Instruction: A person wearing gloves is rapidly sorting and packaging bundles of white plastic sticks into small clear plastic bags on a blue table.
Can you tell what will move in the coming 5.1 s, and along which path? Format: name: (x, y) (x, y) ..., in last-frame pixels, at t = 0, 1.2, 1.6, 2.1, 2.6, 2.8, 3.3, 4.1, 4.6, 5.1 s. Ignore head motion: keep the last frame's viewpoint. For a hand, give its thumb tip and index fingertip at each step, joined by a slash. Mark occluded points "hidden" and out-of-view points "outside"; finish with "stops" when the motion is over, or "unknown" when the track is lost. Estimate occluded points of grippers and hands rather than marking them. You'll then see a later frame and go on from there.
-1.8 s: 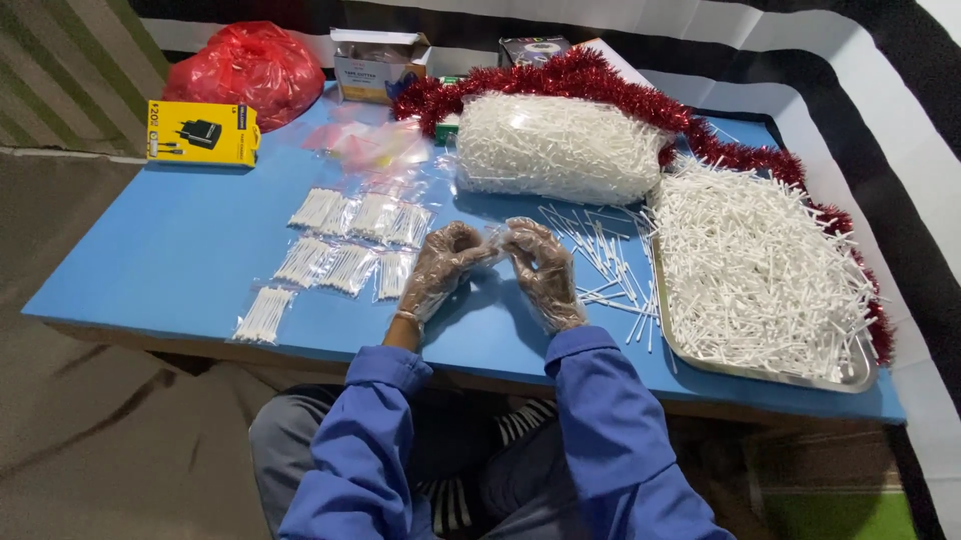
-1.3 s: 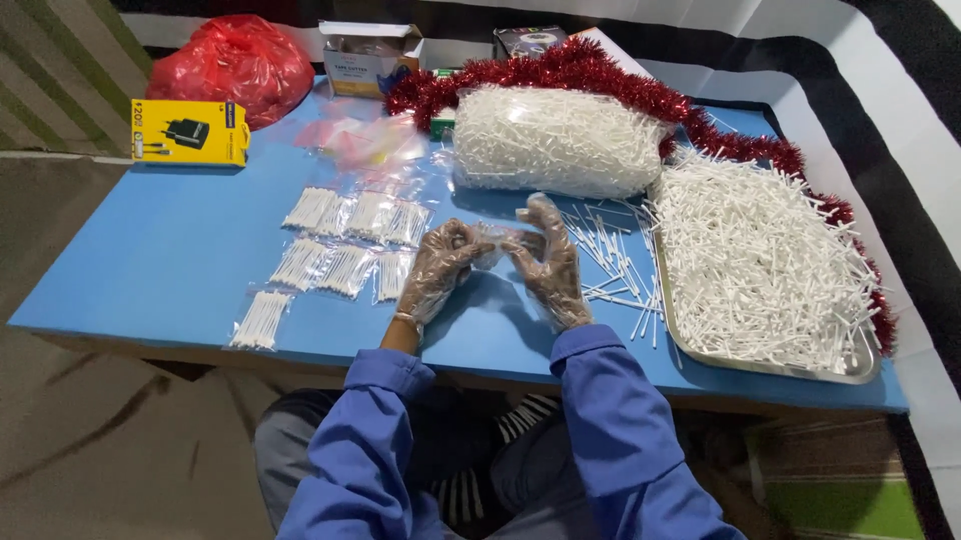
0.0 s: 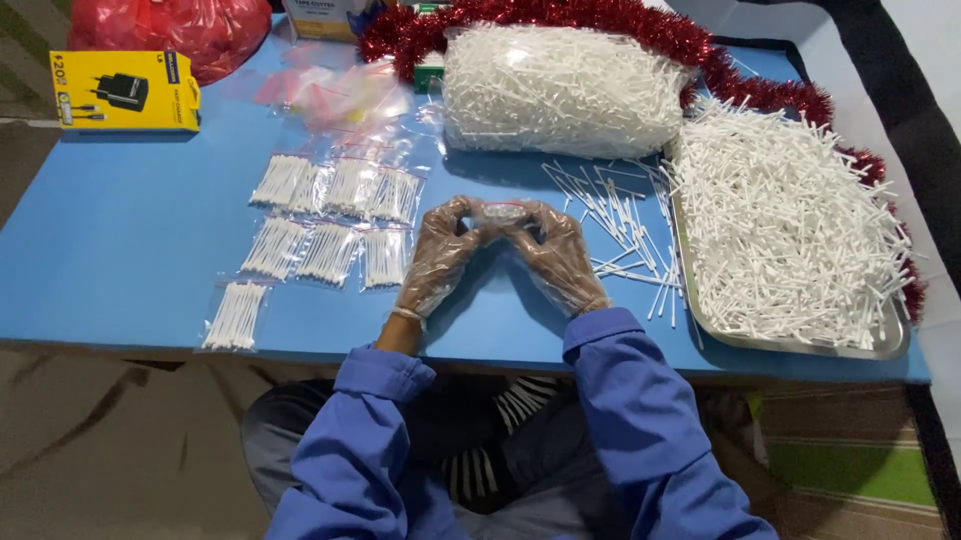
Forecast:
left hand: (507, 223)/(500, 218) (499, 230)/(501, 230) (501, 236)/(499, 231) (499, 233)/(496, 238) (502, 235)/(496, 229) (494, 228)/(494, 219) (491, 213)/(487, 210) (493, 226)/(479, 212) (485, 226)/(484, 215) (482, 208)/(487, 203)
right hand: (502, 219)/(505, 214) (512, 223)/(520, 169) (485, 230)/(490, 202) (484, 234)/(485, 224) (502, 213)/(509, 198) (510, 211)/(506, 206) (503, 233)/(499, 225) (506, 232)/(500, 214) (500, 223)/(503, 216) (500, 211)/(510, 205)

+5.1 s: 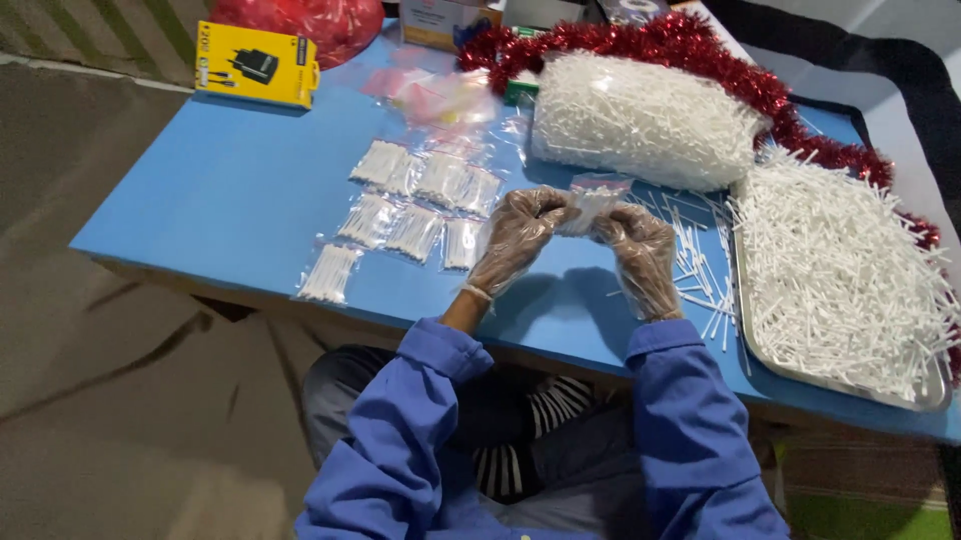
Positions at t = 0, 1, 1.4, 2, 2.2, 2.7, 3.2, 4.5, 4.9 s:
small clear zip bag of cotton swabs: (592, 206) (373, 213) (373, 214) (368, 215) (368, 213) (366, 213) (379, 218) stops
left hand: (573, 211)/(578, 208) (353, 198)/(353, 197) (343, 208)/(350, 212) (343, 209)/(345, 207) (341, 209)/(343, 206) (335, 206)/(341, 203) (363, 163)/(362, 163) (614, 240)/(600, 255) (614, 251)/(595, 261)
right hand: (590, 217)/(598, 213) (394, 214)/(397, 218) (393, 216)/(397, 218) (387, 213)/(389, 217) (386, 225)/(397, 216) (383, 218)/(392, 210) (471, 183)/(468, 184) (615, 222)/(625, 245) (642, 216)/(644, 238)

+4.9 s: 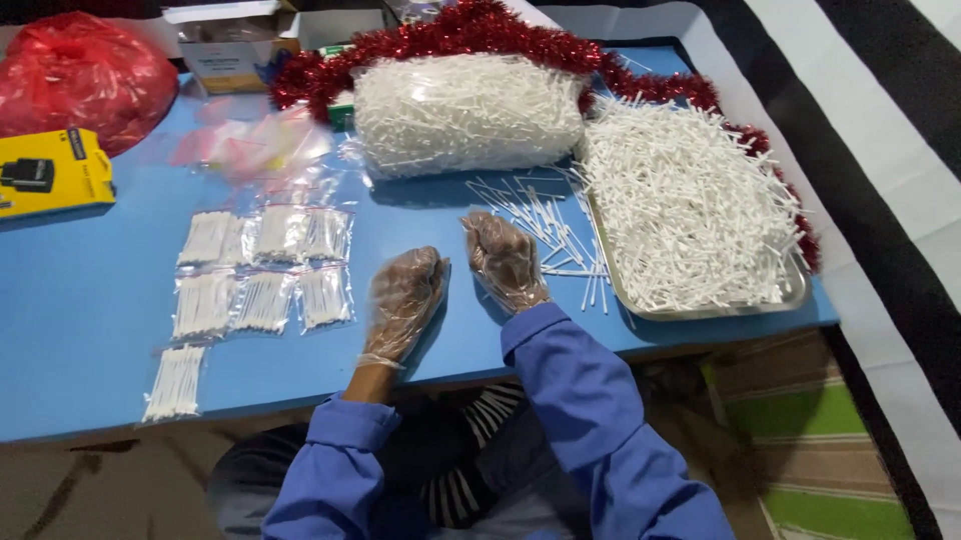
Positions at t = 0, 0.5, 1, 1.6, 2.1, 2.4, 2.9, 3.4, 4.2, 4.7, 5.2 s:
handful of white cotton swabs: hidden hidden hidden (682, 199) (742, 145) (734, 122) (531, 215) stops
left hand: (448, 261)/(435, 277) (461, 263)/(451, 265) (568, 233)/(569, 212) (624, 245)/(620, 205) (649, 226)/(642, 186) (603, 210)/(601, 188) (499, 230)/(495, 208) (515, 248)/(516, 225) (523, 246)/(519, 234) (525, 230)/(521, 229) (509, 225)/(506, 222)
right hand: (464, 219)/(473, 239) (521, 202)/(527, 201) (669, 228)/(657, 209) (684, 208)/(676, 212) (725, 165)/(727, 145) (719, 141)/(723, 125) (527, 237)/(520, 218) (528, 240)/(545, 219) (552, 234)/(552, 225) (538, 225)/(556, 195) (542, 228)/(537, 222)

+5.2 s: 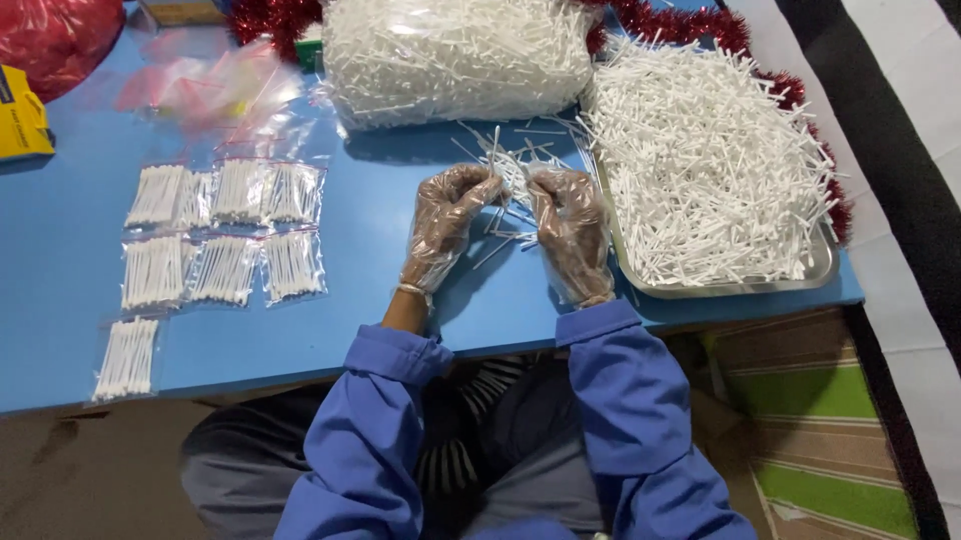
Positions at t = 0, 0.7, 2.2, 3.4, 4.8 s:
small bundle of a few cotton swabs: (506, 181) (506, 185) (510, 193) (487, 186) (468, 187)
left hand: (499, 182)/(495, 179) (505, 193)/(498, 183) (507, 205)/(503, 190) (484, 190)/(484, 174) (462, 196)/(468, 192)
right hand: (535, 187)/(530, 179) (512, 192)/(511, 191) (509, 193)/(518, 195) (490, 203)/(505, 232) (478, 191)/(486, 168)

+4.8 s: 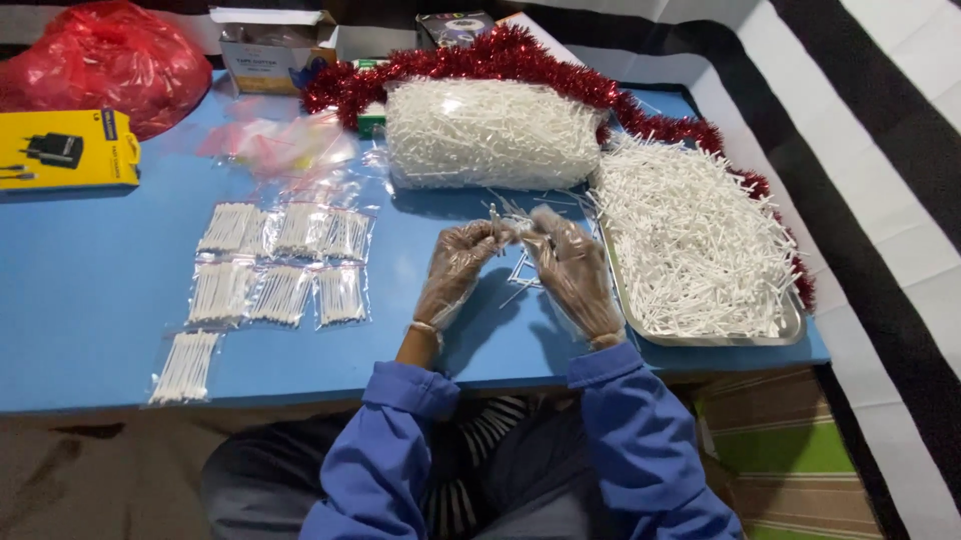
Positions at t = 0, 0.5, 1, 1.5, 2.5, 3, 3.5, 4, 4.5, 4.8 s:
small bundle of a few cotton swabs: (512, 233) (459, 291) (447, 313) (434, 310) (432, 312) (424, 306) stops
left hand: (510, 237)/(514, 235) (467, 304)/(460, 317) (422, 327)/(430, 310) (416, 331)/(426, 297) (410, 332)/(417, 297) (417, 325)/(415, 325) (427, 318)/(418, 327) (531, 287)/(514, 285) (561, 257)/(554, 246) (561, 252)/(558, 241)
right hand: (519, 236)/(526, 219) (464, 295)/(469, 296) (445, 320)/(462, 339) (440, 332)/(436, 317) (440, 330)/(435, 315) (432, 334)/(430, 323) (454, 311)/(452, 311) (558, 257)/(564, 250) (568, 252)/(566, 252) (562, 256)/(555, 252)

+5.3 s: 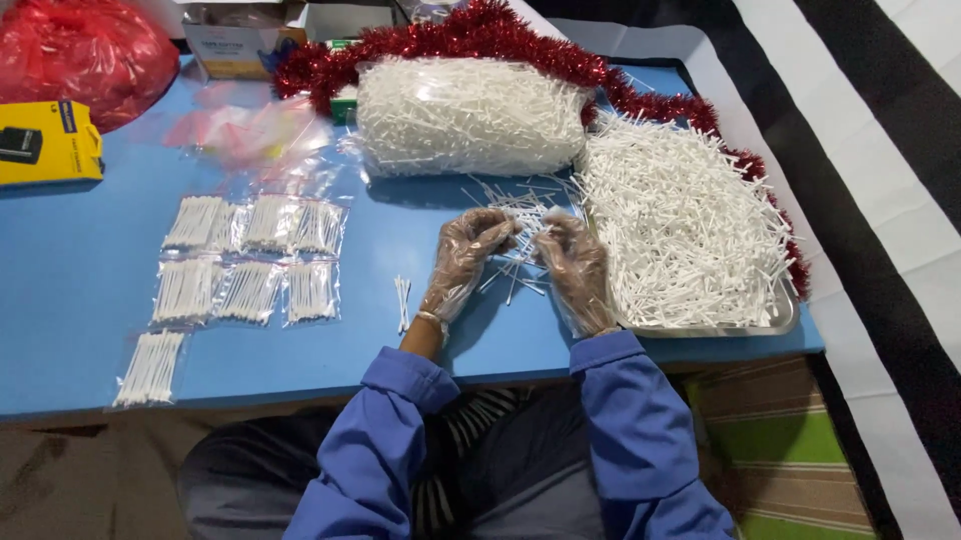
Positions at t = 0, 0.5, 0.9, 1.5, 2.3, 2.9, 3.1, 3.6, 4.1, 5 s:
single white cotton swab: (517, 233) (519, 232) (525, 233) (432, 279) (415, 291) (404, 300) stops
pinch of white cotton swabs: hidden hidden hidden hidden hidden hidden (504, 261) (525, 258) (524, 255) (506, 241)
left hand: (510, 227)/(508, 220) (513, 229)/(514, 221) (517, 237)/(516, 224) (446, 277)/(450, 258) (492, 279)/(471, 266) (494, 258)/(496, 262) (497, 261)/(497, 262) (515, 264)/(517, 266) (513, 250)/(513, 255) (506, 242)/(500, 234)
right hand: (540, 234)/(543, 222) (542, 230)/(546, 222) (538, 234)/(545, 220) (532, 239)/(535, 234) (527, 236)/(528, 239) (528, 266)/(507, 250) (524, 257)/(516, 253) (532, 257)/(525, 243) (537, 229)/(535, 227) (505, 267)/(503, 241)

